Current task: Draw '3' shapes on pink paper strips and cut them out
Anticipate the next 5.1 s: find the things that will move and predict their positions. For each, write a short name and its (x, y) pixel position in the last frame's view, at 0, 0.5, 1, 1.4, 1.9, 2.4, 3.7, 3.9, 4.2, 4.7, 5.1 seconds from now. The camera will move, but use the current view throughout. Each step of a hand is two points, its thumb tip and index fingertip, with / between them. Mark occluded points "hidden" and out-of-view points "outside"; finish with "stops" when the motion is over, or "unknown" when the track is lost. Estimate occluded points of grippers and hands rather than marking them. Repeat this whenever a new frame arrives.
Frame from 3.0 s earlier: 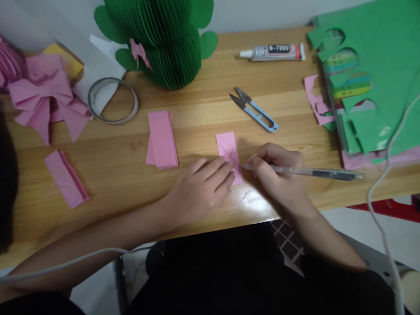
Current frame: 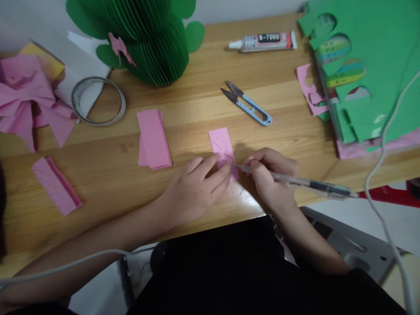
clear gel pen: (295, 181) (297, 182) (294, 182) (294, 182) (296, 182) (303, 185) (299, 201) (298, 200) (289, 200) (277, 199) (276, 198)
left hand: (219, 181)/(227, 174) (221, 179)/(226, 174) (219, 180)/(229, 175) (219, 181)/(229, 173) (222, 180)/(230, 173) (223, 177)/(231, 173) (226, 173)/(231, 171) stops
right hand: (253, 162)/(246, 169) (253, 164)/(246, 171) (252, 162)/(245, 169) (252, 162)/(246, 169) (253, 164)/(245, 172) (256, 165)/(249, 174) (254, 177)/(246, 183) (253, 176)/(244, 183) (247, 177)/(236, 183) (237, 177)/(229, 184) (237, 176)/(228, 183)

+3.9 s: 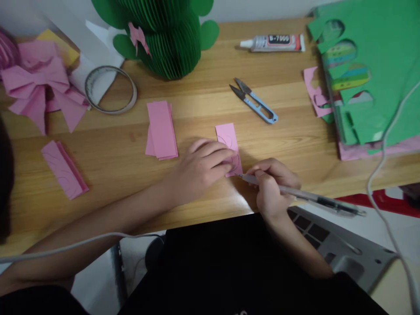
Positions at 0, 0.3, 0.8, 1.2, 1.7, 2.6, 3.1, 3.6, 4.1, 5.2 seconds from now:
clear gel pen: (300, 194) (292, 193) (280, 192) (279, 191) (280, 192) (283, 192) (284, 194) (290, 191) (295, 191) (294, 188)
right hand: (257, 171)/(248, 177) (251, 171)/(241, 176) (242, 171)/(234, 176) (242, 170)/(232, 176) (241, 170)/(232, 176) (244, 169)/(234, 177) (245, 169)/(235, 175) (250, 168)/(241, 174) (254, 167)/(246, 174) (258, 162)/(251, 164)

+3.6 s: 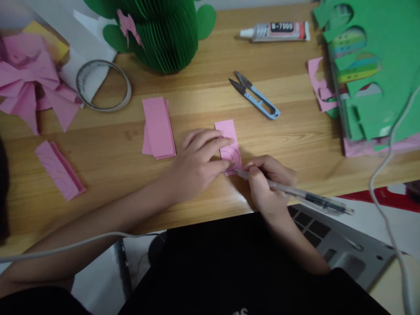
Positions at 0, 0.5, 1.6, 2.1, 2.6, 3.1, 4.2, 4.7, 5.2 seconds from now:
clear gel pen: (292, 191) (297, 191) (297, 187) (297, 187) (297, 187) (298, 188) (299, 188) (297, 190) (300, 188)
left hand: (226, 163)/(225, 167) (226, 163)/(226, 165) (229, 164)/(230, 166) (229, 165)/(233, 163) (231, 165)/(231, 162) (232, 166)/(232, 164) stops
right hand: (251, 167)/(242, 173) (255, 165)/(247, 173) (259, 160)/(251, 163) (259, 160)/(252, 162) (259, 161)/(252, 163) (259, 162)/(252, 166) (258, 162)/(251, 167) (254, 165)/(247, 172) (258, 162)/(250, 168)

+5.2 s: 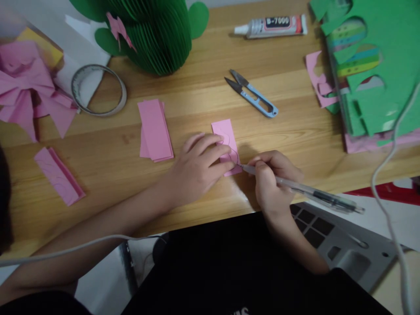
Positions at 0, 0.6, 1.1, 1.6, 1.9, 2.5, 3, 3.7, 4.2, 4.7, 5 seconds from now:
clear gel pen: (300, 187) (295, 191) (272, 191) (276, 195) (275, 195) (277, 196) (278, 196) (291, 178) (284, 126) (268, 131) (267, 133)
left hand: (228, 168)/(231, 166) (227, 166)/(229, 167) (228, 166)/(230, 165) (224, 169)/(225, 166) (204, 155)/(217, 148) (209, 163)/(217, 152) stops
right hand: (257, 162)/(248, 168) (284, 166)/(251, 154) (249, 162)/(234, 158) (248, 167)/(237, 159) (248, 168)/(237, 159) (252, 166)/(238, 160) (252, 165)/(239, 161) (251, 152)/(240, 161) (237, 122)/(234, 137) (231, 122)/(224, 133) (229, 123)/(222, 134)

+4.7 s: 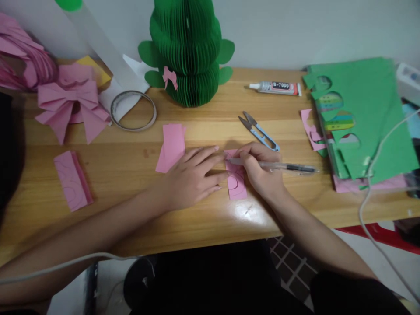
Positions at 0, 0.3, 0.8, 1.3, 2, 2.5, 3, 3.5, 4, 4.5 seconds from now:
clear gel pen: (274, 165) (273, 167) (273, 168) (276, 168) (282, 170) (282, 170) (283, 170) (281, 167) (275, 162) (315, 169)
right hand: (242, 153)/(236, 161) (241, 153)/(234, 161) (240, 154)/(235, 162) (245, 156)/(239, 163) (247, 159)/(243, 166) (247, 160)/(243, 169) (249, 161)/(243, 171) (246, 162)/(242, 171) (240, 161)/(238, 170) (288, 140)/(257, 156)

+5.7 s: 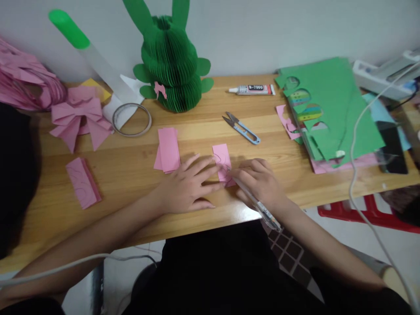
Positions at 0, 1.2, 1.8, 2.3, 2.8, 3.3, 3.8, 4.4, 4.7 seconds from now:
clear gel pen: (257, 204) (256, 199) (263, 188) (273, 171) (256, 170) (255, 173) (258, 173) (264, 173) (267, 174)
right hand: (239, 182)/(226, 177) (240, 181)/(229, 177) (242, 174)/(231, 170) (240, 163)/(233, 163) (230, 168)/(227, 168) (230, 170)/(226, 170) (232, 168)/(230, 171) (237, 168)/(236, 172) (237, 168)/(237, 174)

